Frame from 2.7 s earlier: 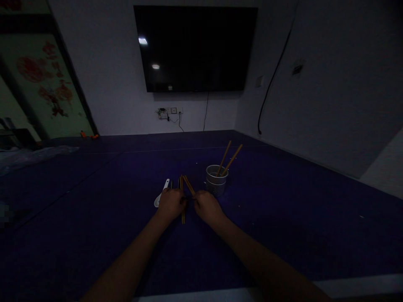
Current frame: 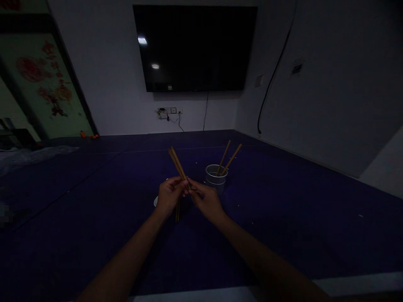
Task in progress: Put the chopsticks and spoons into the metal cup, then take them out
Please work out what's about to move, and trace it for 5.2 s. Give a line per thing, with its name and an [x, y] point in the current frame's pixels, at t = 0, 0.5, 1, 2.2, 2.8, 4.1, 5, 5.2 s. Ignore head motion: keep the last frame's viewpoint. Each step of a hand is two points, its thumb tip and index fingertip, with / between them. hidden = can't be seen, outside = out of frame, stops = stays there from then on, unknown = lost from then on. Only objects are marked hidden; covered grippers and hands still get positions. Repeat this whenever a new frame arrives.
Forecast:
pair of light wooden chopsticks: [182, 174] [189, 174] [190, 175] [202, 178] [254, 162] [231, 167] stops
left hand: [188, 181]/[189, 180] [191, 184]/[192, 180] [193, 187]/[193, 185] [193, 190]/[199, 187] [188, 186]/[190, 183] [189, 188]/[192, 187] [186, 186]/[189, 186] [182, 185]/[185, 186]
right hand: [190, 191]/[185, 179] [191, 192]/[184, 183] [190, 193]/[183, 190] [196, 183]/[194, 184] [242, 161]/[239, 164] [224, 168]/[225, 173] [231, 165]/[234, 163] [249, 165]/[263, 159]

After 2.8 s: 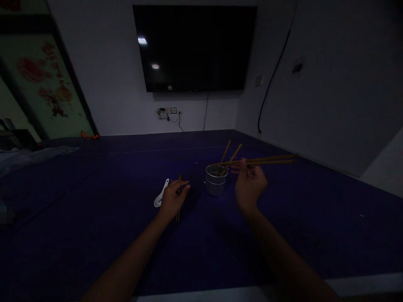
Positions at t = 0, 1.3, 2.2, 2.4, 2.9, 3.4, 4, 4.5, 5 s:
pair of light wooden chopsticks: [255, 162] [232, 166] stops
left hand: [189, 186]/[191, 183] [190, 187]/[192, 186] [187, 186]/[190, 186] [183, 185]/[186, 185] [180, 192]/[179, 192] [181, 195]/[180, 195] [184, 196]/[181, 197] [184, 201]/[184, 198] [185, 202]/[186, 197]
right hand: [243, 160]/[240, 163] [224, 168]/[226, 173] [232, 164]/[235, 162] [250, 165]/[264, 159] [190, 199]/[187, 198] [191, 205]/[185, 203] stops

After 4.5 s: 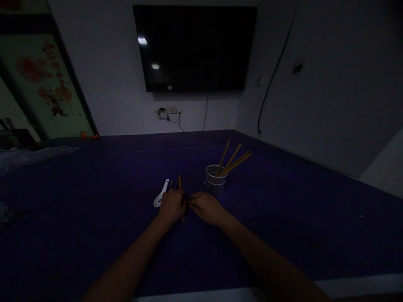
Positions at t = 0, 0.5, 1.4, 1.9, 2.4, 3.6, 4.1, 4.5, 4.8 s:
pair of brown wooden chopsticks: [182, 198] [183, 198] [187, 196] [187, 197] [186, 197] [187, 189] [193, 174] [190, 174] [189, 175]
left hand: [184, 201]/[183, 199] [185, 202]/[185, 198] [184, 203]/[189, 197] [185, 203]/[189, 194] [184, 202]/[189, 192] [184, 196]/[179, 186] [191, 189]/[186, 182] [192, 187]/[191, 185] [193, 189]/[192, 189]
right hand: [190, 207]/[187, 207] [192, 206]/[187, 205] [194, 205]/[185, 204] [194, 205]/[185, 203] [192, 204]/[185, 203] [189, 196]/[180, 192] [190, 189]/[189, 186] [192, 189]/[194, 178] [191, 190]/[189, 185]

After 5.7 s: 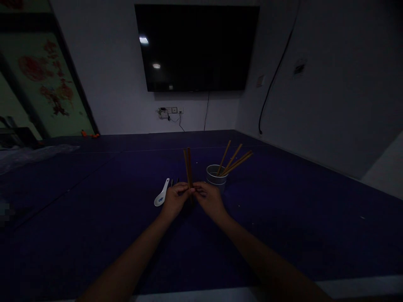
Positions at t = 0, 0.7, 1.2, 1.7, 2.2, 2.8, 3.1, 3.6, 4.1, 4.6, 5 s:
pair of brown wooden chopsticks: [190, 175] [190, 174] [203, 179] [214, 171] [224, 140] [216, 149] [215, 155] stops
right hand: [192, 190]/[188, 188] [195, 192]/[187, 184] [197, 185]/[193, 181] [208, 176]/[204, 177] [223, 139]/[225, 148] [214, 150]/[216, 155] [212, 157]/[213, 160] [211, 161]/[213, 161] [212, 161]/[214, 160] stops

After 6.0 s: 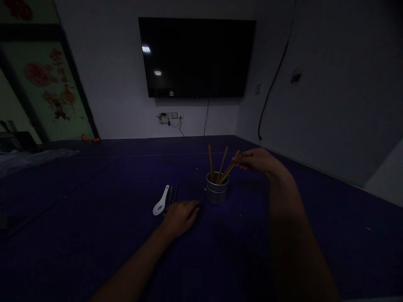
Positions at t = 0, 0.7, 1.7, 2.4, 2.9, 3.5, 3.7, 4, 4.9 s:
pair of light wooden chopsticks: [229, 170] [236, 161] [234, 169] [234, 168] [232, 166] [229, 166] stops
right hand: [230, 158]/[234, 161] [240, 141]/[244, 148] [233, 156]/[240, 168] [227, 157]/[229, 162] [224, 155]/[224, 160] [220, 158]/[221, 155] [220, 161]/[222, 157] [217, 166]/[219, 161] [214, 170]/[217, 166]

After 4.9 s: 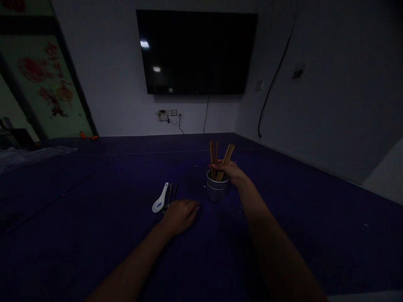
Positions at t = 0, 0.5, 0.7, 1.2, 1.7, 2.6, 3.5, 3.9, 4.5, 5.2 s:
pair of brown wooden chopsticks: [212, 163] [213, 163] [213, 163] [215, 163] [224, 161] [221, 162] stops
single wooden chopstick: [216, 160] [218, 160] [219, 160] [223, 160] [228, 161] [222, 161] stops
right hand: [211, 167]/[214, 163] [210, 168]/[214, 163] [210, 168]/[215, 163] [211, 167]/[218, 164] [217, 162]/[217, 163] [214, 159]/[218, 161] [214, 160]/[215, 160] [213, 169]/[211, 162] stops

